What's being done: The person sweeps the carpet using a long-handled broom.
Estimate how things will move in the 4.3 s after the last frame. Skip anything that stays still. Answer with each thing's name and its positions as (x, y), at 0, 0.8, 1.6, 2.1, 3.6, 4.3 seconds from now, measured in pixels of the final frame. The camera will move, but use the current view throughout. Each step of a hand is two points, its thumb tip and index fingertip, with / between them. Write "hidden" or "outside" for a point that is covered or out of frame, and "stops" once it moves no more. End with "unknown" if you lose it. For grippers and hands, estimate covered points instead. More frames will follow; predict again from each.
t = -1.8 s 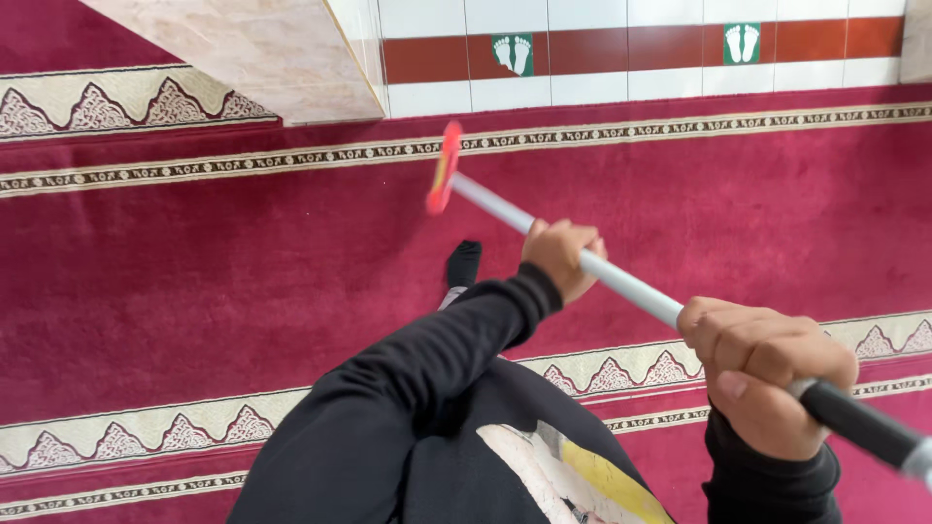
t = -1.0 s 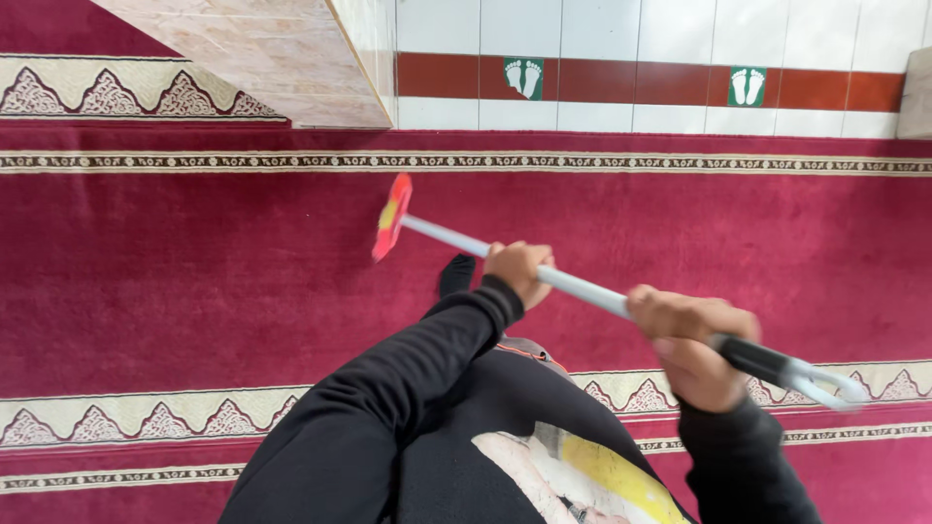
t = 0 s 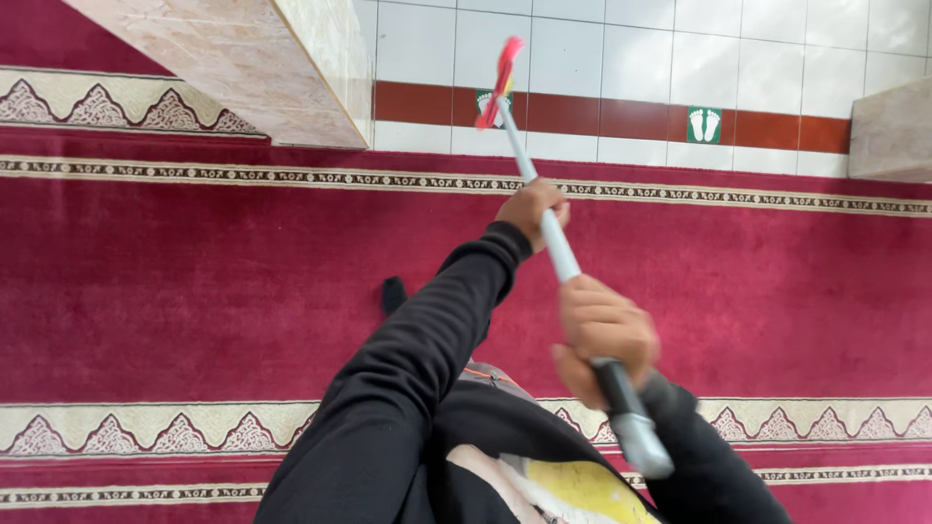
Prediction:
long-handled broom with red head: (556, 245) (306, 302) (339, 294) (412, 290) (582, 185) (619, 235)
left hand: (564, 210)/(553, 216) (351, 290)/(348, 286) (403, 269)/(398, 271) (456, 272)/(450, 274) (586, 214)/(576, 218) (626, 314)/(605, 296)
right hand: (561, 348)/(593, 354) (252, 376)/(267, 377) (222, 423)/(252, 433) (339, 381)/(372, 387) (586, 203)/(629, 151) (567, 346)/(586, 334)

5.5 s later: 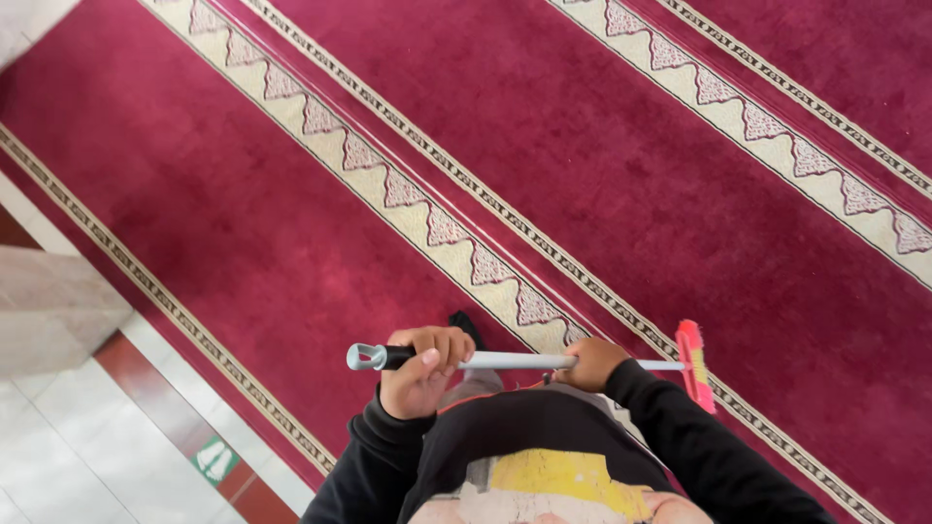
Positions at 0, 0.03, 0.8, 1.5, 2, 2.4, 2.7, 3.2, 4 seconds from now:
long-handled broom with red head: (521, 361) (515, 353) (508, 103) (445, 28) outside outside outside outside outside
left hand: (435, 358)/(420, 374) (429, 339)/(414, 355) (504, 43)/(484, 51) outside outside outside outside outside outside
right hand: (556, 377)/(563, 375) (549, 366)/(559, 364) (500, 145)/(520, 152) (438, 90)/(455, 95) (391, 64)/(402, 67) outside/(333, 1) (417, 66)/(429, 66) outside outside

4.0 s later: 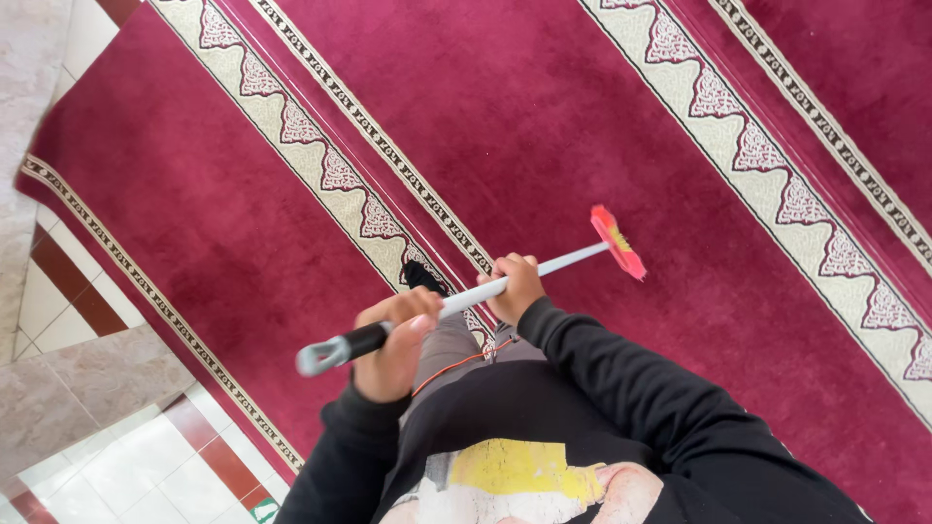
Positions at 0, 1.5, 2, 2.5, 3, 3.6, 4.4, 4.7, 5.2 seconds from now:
long-handled broom with red head: (473, 295) (283, 212) (287, 209) (202, 90) outside outside outside outside outside
left hand: (425, 321)/(407, 339) (189, 249)/(157, 246) (168, 205)/(143, 214) (36, 55)/outside outside outside outside outside outside
right hand: (478, 277)/(498, 282) (326, 205)/(342, 213) (342, 211)/(355, 218) (274, 116)/(292, 126) (185, 32)/(207, 37) outside/(146, 3) outside outside outside

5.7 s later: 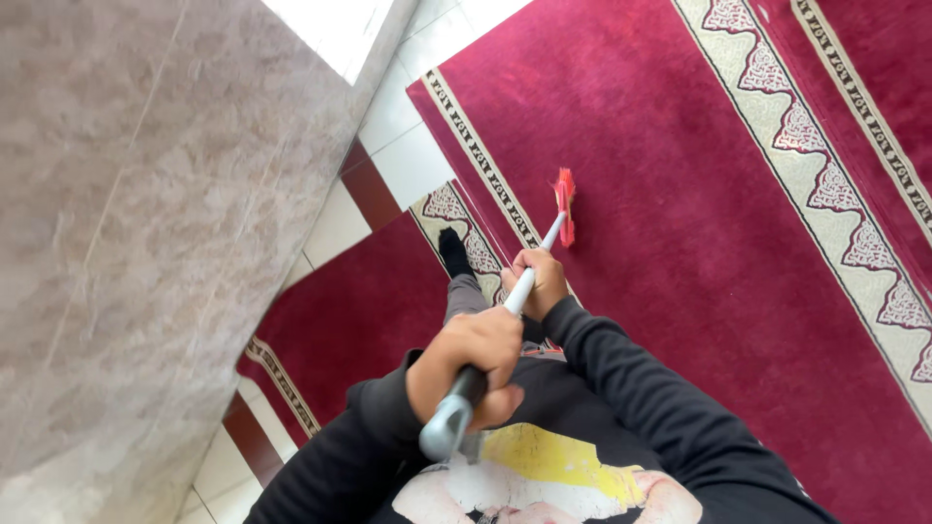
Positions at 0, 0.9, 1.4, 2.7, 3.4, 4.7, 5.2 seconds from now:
long-handled broom with red head: (520, 291) (409, 110) outside outside outside outside (590, 166)
left hand: (513, 392)/(488, 380) (314, 67)/(282, 57) outside outside outside outside (559, 87)/(533, 71)
right hand: (507, 273)/(527, 277) (440, 150)/(456, 154) (378, 25)/(391, 26) (427, 52)/(442, 54) outside outside (589, 193)/(589, 213)

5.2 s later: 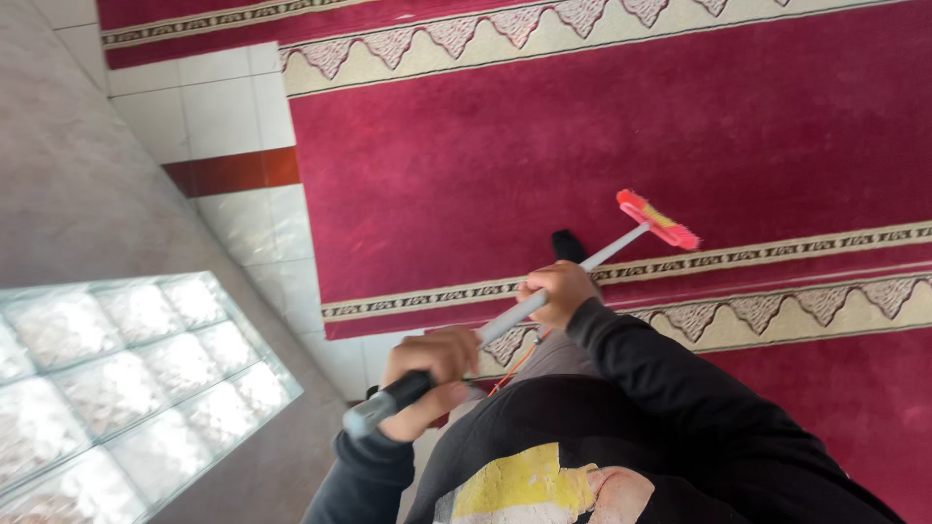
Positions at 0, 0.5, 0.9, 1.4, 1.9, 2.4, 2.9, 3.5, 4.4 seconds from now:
long-handled broom with red head: (510, 317) (695, 138) (689, 127) (626, 157) (542, 171) (548, 200) (424, 259) (259, 268) (150, 229)
left hand: (457, 394)/(427, 396) (820, 143)/(759, 149) (789, 106)/(750, 116) (737, 156)/(672, 172) (669, 218)/(595, 228) (660, 227)/(616, 240) (381, 264)/(374, 298) (145, 300)/(149, 333) (76, 232)/(44, 270)
right hand: (520, 288)/(538, 298) (638, 162)/(656, 161) (643, 154)/(658, 156) (582, 184)/(607, 180) (500, 199)/(522, 193) (503, 217)/(522, 211) (432, 256)/(446, 250) (311, 251)/(323, 243) (204, 242)/(217, 230)

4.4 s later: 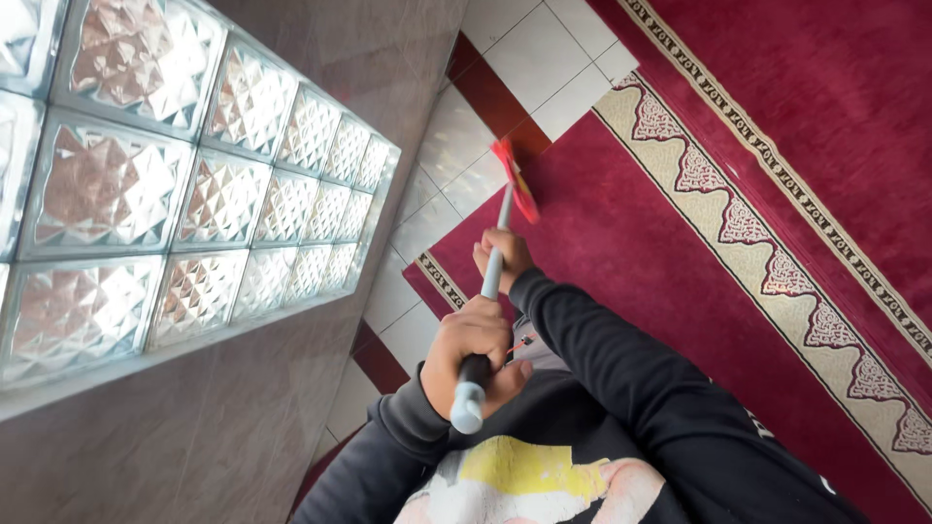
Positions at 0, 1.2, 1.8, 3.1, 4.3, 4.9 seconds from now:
long-handled broom with red head: (492, 274) outside outside outside (690, 476) (690, 412)
left hand: (515, 367)/(472, 370) outside outside outside outside outside
right hand: (476, 246)/(493, 252) (714, 497)/(708, 513) outside outside (632, 402)/(651, 417) (642, 360)/(661, 371)

